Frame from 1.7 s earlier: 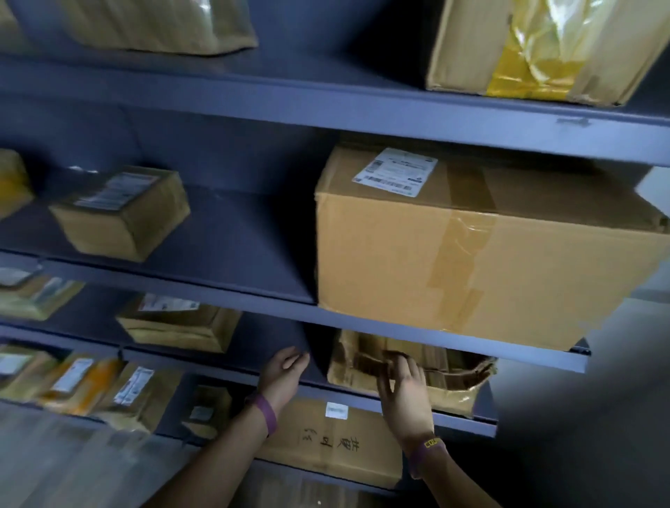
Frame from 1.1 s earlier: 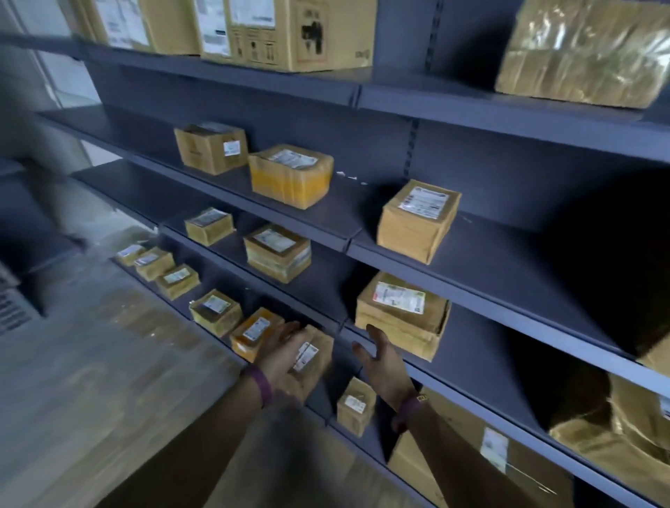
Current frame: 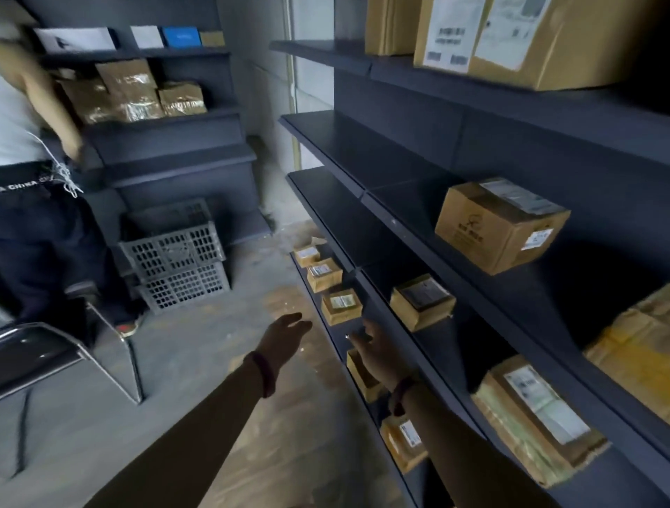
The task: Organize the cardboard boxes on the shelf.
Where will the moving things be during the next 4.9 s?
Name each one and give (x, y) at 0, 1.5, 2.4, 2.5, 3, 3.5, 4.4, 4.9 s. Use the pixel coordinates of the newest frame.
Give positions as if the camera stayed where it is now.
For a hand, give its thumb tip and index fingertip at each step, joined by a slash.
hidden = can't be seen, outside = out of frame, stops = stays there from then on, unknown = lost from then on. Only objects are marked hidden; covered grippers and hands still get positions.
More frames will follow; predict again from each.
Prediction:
left hand: (309, 322)/(304, 316) (258, 170)/(261, 172) (286, 228)/(287, 226) (290, 236)/(290, 236) (301, 250)/(302, 249) (297, 252)/(296, 247) (301, 244)/(304, 241) (316, 266)/(320, 265)
right hand: (346, 332)/(353, 327) (273, 182)/(275, 187) (287, 231)/(294, 235) (290, 239)/(296, 242) (304, 256)/(308, 259) (304, 255)/(308, 252) (307, 251)/(309, 251) (320, 276)/(319, 279)

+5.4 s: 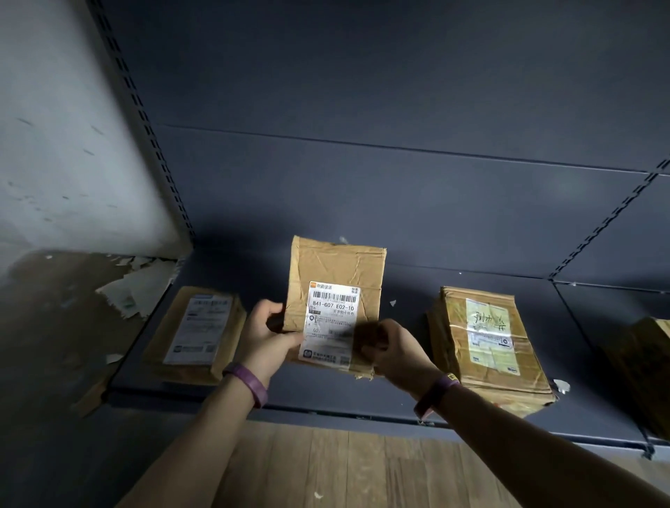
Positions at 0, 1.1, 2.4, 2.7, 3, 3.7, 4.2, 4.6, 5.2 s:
wrinkled box with white label: (334, 307) (312, 320) stops
box with handwritten yellowish label: (490, 348) (490, 348) (489, 348) (477, 351) (467, 360) (426, 344) stops
square box with yellow and blue label: (641, 372) (641, 372) (641, 372) (641, 372) (641, 372) (641, 372) (638, 370) (662, 360) outside
left hand: (304, 337)/(293, 315) (399, 339)/(394, 321) (493, 399)/(475, 382) (493, 374)/(487, 369) (482, 381)/(489, 387) outside outside outside outside
right hand: (363, 348)/(365, 333) (474, 327)/(471, 325) (544, 408)/(562, 387) (542, 383)/(533, 371) (531, 389)/(520, 378) outside outside outside outside

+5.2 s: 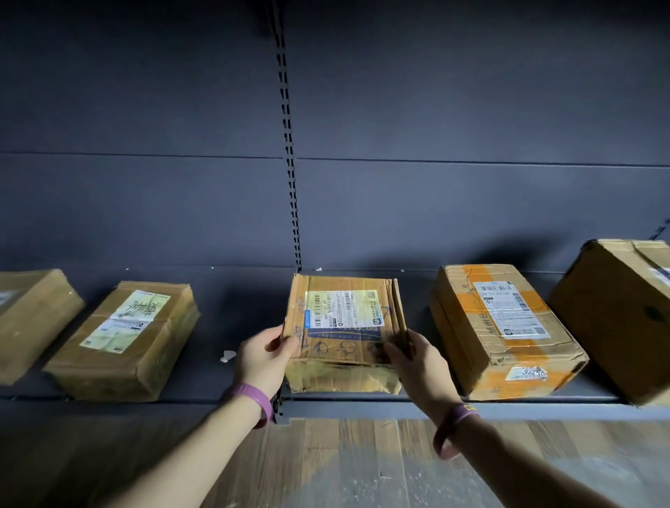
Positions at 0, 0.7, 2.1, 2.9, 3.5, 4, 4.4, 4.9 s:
square box with yellow and blue label: (344, 332) (328, 335) stops
box with orange tape: (507, 329) (507, 329) (481, 317) (471, 333) (455, 327) stops
tall box with taped center seam: (618, 316) (618, 316) (618, 316) (618, 316) (618, 316) (624, 322) (654, 319) outside
left hand: (294, 339)/(298, 328) (380, 314)/(374, 301) (524, 368)/(512, 349) (500, 347)/(496, 332) outside/(636, 302) outside outside outside
right hand: (386, 343)/(387, 339) (431, 317)/(434, 321) (571, 378)/(585, 358) (560, 345)/(549, 348) outside outside outside outside

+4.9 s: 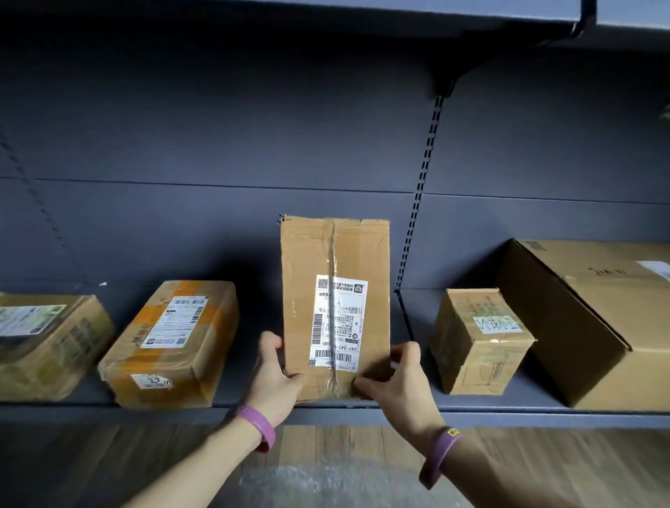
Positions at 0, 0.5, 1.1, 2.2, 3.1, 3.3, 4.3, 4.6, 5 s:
tall box with taped center seam: (335, 310) (336, 329) (311, 315) stops
small box with handwritten Chinese label: (481, 339) (481, 339) (481, 339) (490, 310) (484, 345) stops
large box with black Chinese writing: (595, 316) (595, 316) (595, 316) (595, 316) (595, 316) (595, 316) (595, 316) (609, 324) (613, 317)
left hand: (306, 374)/(290, 348) (308, 332)/(313, 320) (402, 315)/(400, 297) (503, 343)/(506, 324) (486, 343)/(488, 338) (507, 315)/(486, 300) outside (647, 320)/(588, 299) (657, 336)/(601, 326)
right hand: (358, 381)/(384, 356) (354, 332)/(361, 339) (458, 311)/(467, 307) (538, 347)/(546, 325) (520, 346)/(511, 333) (533, 323)/(539, 306) outside outside outside

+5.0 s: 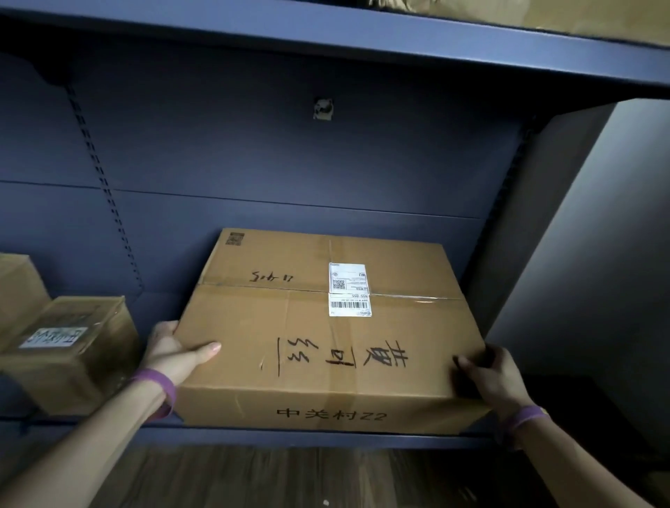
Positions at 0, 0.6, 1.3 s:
large box with black Chinese writing: (331, 327) (327, 337) (330, 341)
left hand: (224, 347)/(191, 334) (182, 430)/(134, 391) (221, 340)/(197, 330)
right hand: (452, 359)/(479, 350) (482, 446)/(510, 416) (456, 350)/(473, 341)

